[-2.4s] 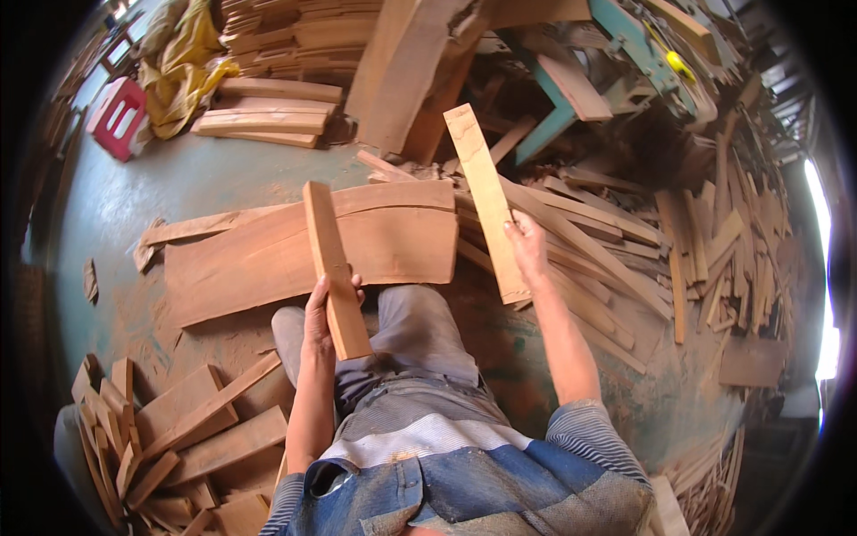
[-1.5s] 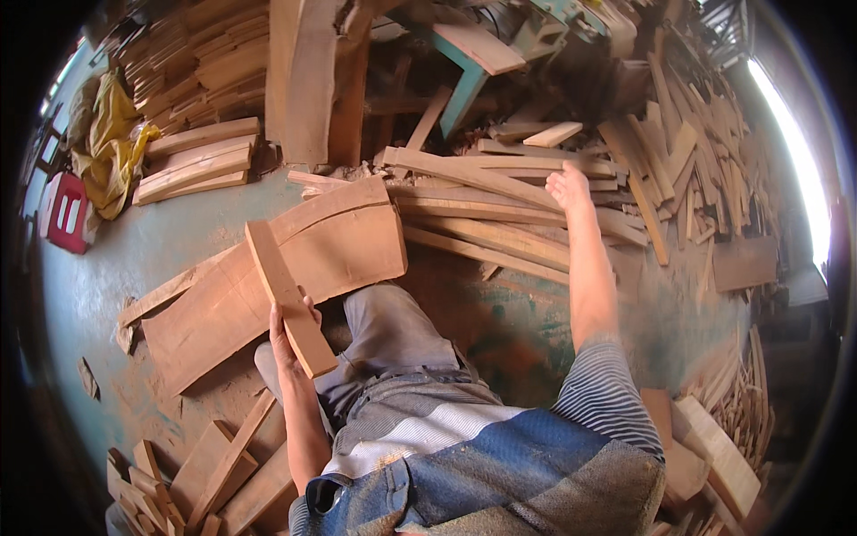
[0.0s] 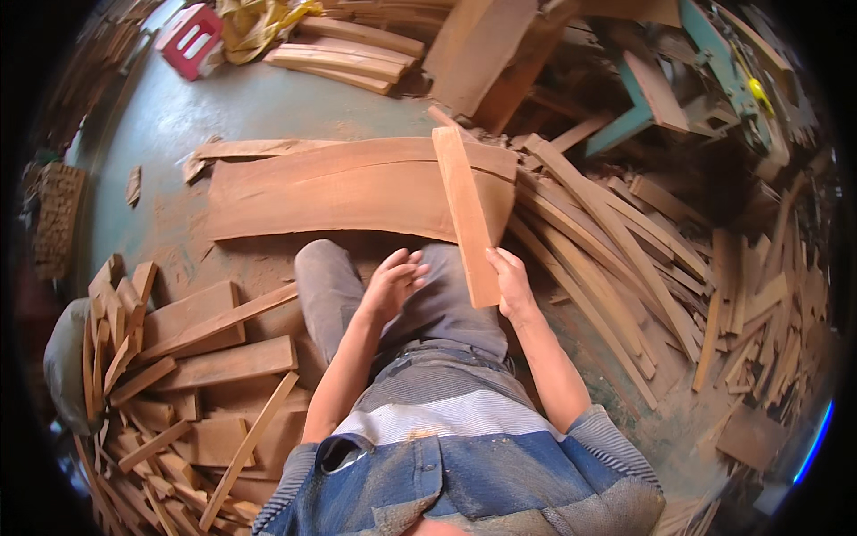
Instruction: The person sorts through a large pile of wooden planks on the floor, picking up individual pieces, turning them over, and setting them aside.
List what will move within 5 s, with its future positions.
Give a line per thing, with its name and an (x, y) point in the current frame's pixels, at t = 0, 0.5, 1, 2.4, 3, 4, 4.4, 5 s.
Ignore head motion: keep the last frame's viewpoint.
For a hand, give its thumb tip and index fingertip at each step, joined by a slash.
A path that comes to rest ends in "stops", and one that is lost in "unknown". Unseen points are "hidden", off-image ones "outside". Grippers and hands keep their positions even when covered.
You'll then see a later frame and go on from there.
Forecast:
short brown wooden plank: (466, 217) (670, 210) hidden hidden hidden hidden hidden hidden
wide curved wooden slab with bark edge: (359, 190) (359, 190) (332, 194) (273, 213) (283, 208) (276, 213) (267, 217) (313, 192)
left hand: (411, 266)/(409, 254) (390, 266)/(391, 264) (398, 288)/(395, 284) (407, 287)/(406, 276) (406, 285)/(403, 273) (407, 284)/(406, 272) (405, 286)/(403, 280) (389, 278)/(387, 270)
right hand: (488, 250)/(477, 254) (672, 227)/(661, 226) (456, 154)/(460, 137) (420, 144)/(408, 118) (411, 146)/(403, 117) (418, 146)/(405, 115) (396, 153)/(389, 114) (387, 167)/(381, 134)

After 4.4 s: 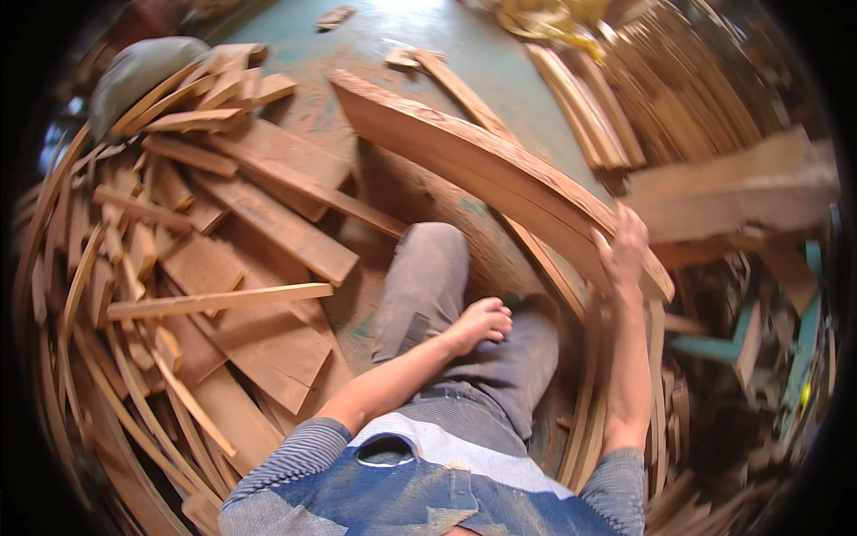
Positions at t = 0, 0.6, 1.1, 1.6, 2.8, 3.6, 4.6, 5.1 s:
wide curved wooden slab with bark edge: (498, 174) (538, 200) (529, 216) (517, 235) (698, 408) (682, 331) stops
long flat brown board: (274, 224) (274, 224) (274, 224) (274, 224) (274, 224) (274, 224) (258, 212) (261, 220)
left hand: (507, 322)/(507, 315) (504, 305)/(504, 297) (396, 159)/(407, 118) (382, 169)/(397, 155) (712, 320)/(728, 306) (303, 307)/(287, 297) (305, 241)/(311, 243) (328, 275)/(325, 284)
right hand: (598, 232)/(622, 205) (585, 235)/(607, 211) (577, 252)/(587, 231) (559, 287)/(566, 264) (696, 444)/(714, 438) (540, 288)/(543, 276) (523, 281)/(525, 268) (555, 302)/(557, 292)

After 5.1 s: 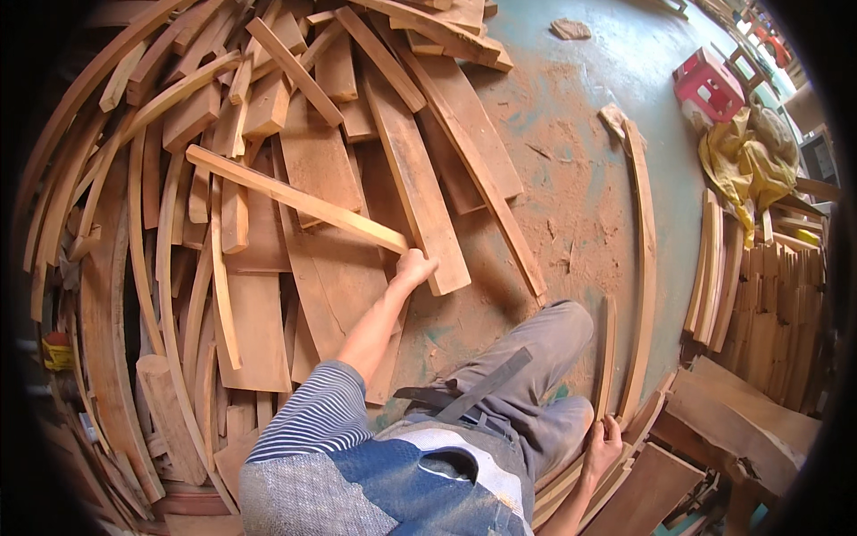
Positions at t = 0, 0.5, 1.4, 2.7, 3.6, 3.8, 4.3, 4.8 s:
rough-edged wooden strip: (431, 27) (431, 27) (431, 27) (412, 15) (506, 217) (525, 229) (577, 289) (656, 346)
left hand: (435, 265)/(424, 269) (446, 302)/(435, 294) (465, 277)/(439, 254) (449, 17)/(454, 27) (527, 281)/(527, 279) (553, 299)/(544, 290) (535, 222)/(550, 235) (648, 326)/(653, 322)
right hand: (600, 424)/(605, 416) (589, 419)/(595, 412) (578, 428)/(582, 425) (638, 446)/(642, 443) (603, 349)/(601, 334) (562, 349)/(558, 330) (616, 409)/(605, 398) (594, 489)/(603, 473)

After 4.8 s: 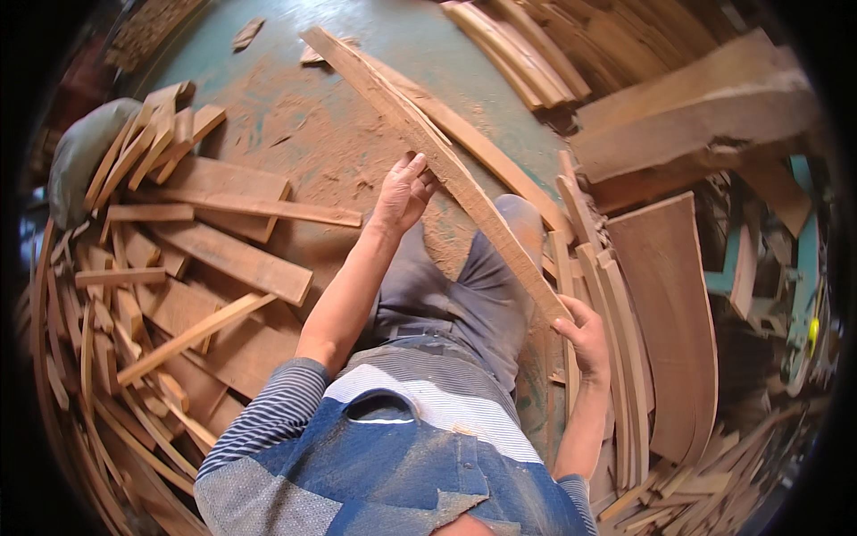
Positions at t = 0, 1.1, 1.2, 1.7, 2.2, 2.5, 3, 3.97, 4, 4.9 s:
rough-edged wooden strip: (439, 161) (755, 453) hidden hidden hidden hidden hidden hidden hidden hidden
pale slightly curved wooden strip: (197, 334) (197, 334) (197, 334) (197, 334) (193, 339) (194, 341) (141, 329) (363, 174) (371, 169) (375, 143)
left hand: (419, 156)/(430, 147) (530, 184)/(535, 172) (501, 160)/(503, 148) (281, 243)/(278, 248) (211, 325)/(216, 333) (210, 322)/(213, 330) (122, 355)/(130, 316) (337, 168)/(350, 169) (340, 170)/(352, 170) (281, 435)/(289, 436)
right hand: (556, 323)/(555, 299) (686, 460)/(681, 438) (728, 515)/(722, 507) (579, 266)/(586, 259) (512, 173)/(516, 161) (519, 185)/(522, 174) (440, 194)/(440, 182) (454, 258)/(444, 280) (458, 253)/(444, 276) (419, 188)/(405, 207)

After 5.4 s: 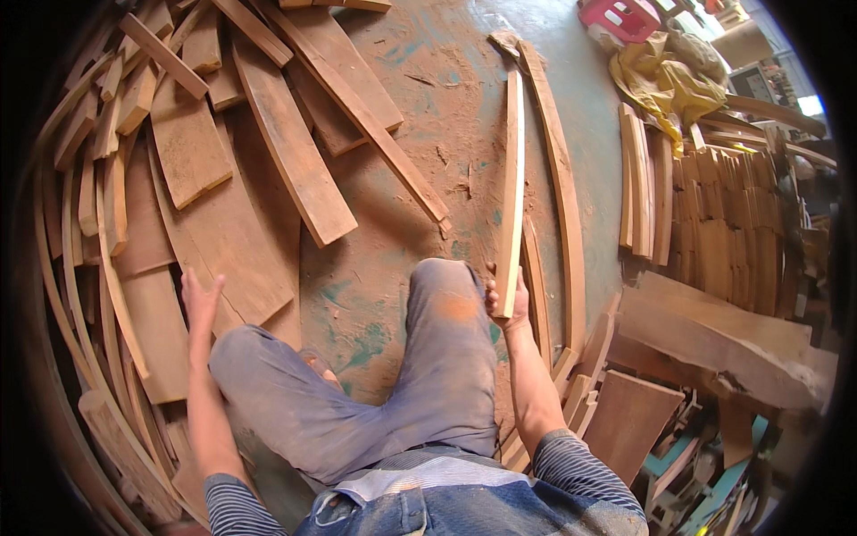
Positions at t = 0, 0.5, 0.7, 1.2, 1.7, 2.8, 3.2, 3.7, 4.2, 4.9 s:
pale slightly curved wooden strip: (513, 194) (507, 200) (507, 208) (485, 219) (496, 204) (620, 184) stops
short narrow wooden stick: (537, 292) (537, 292) (537, 292) (537, 292) (537, 292) (535, 282) (521, 301) (495, 225) (496, 242) (524, 257)
left hand: (219, 279)/(191, 268) (224, 274)/(220, 256) (223, 274)/(219, 258) (202, 271)/(201, 258) (234, 237)/(228, 221) (221, 257)/(213, 241) (224, 255)/(215, 238) (226, 254)/(219, 237) (234, 250)/(226, 234) (239, 233)/(233, 223)
right hand: (521, 266)/(490, 263) (482, 304)/(486, 300) (482, 323)/(500, 319) (462, 342)/(481, 335) (482, 317)/(488, 317) (535, 301)/(543, 298) (524, 325)/(535, 325) (506, 221)/(489, 221) (505, 248)/(486, 246) (526, 257)/(506, 260)

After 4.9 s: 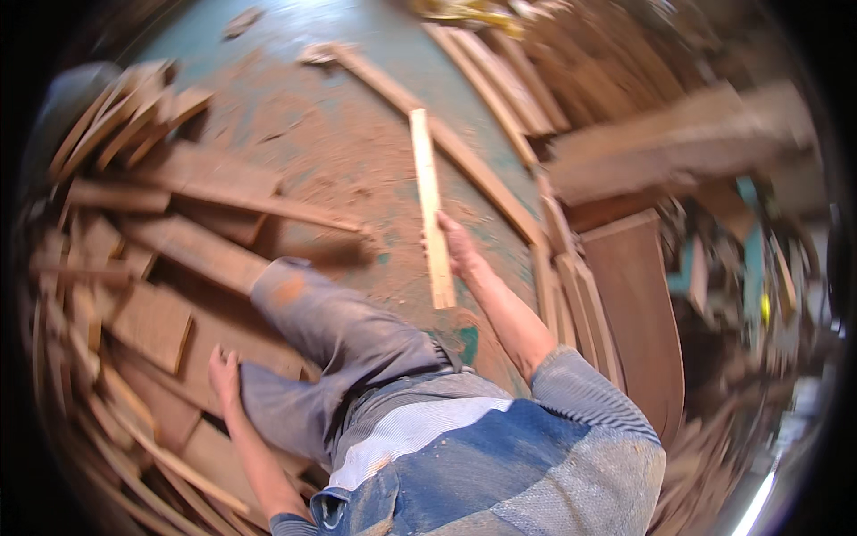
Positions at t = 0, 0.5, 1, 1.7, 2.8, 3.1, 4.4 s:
short narrow wooden stick: (431, 209) (604, 319) hidden hidden hidden hidden hidden
long thin wooden strip: (248, 200) (248, 200) (248, 200) (248, 200) (213, 211) (271, 234) (262, 254)
left hand: (229, 358)/(219, 355) (245, 323)/(238, 326) (243, 326)/(234, 318) (228, 408)/(217, 407) (211, 443)/(198, 442) (229, 385)/(215, 382) (242, 364)/(229, 360)
right hand: (434, 208)/(422, 221) (589, 313)/(592, 321) (614, 293)/(610, 293) (507, 218)/(518, 204) (343, 246)/(344, 236) (439, 269)/(438, 279) (452, 325)/(455, 317)

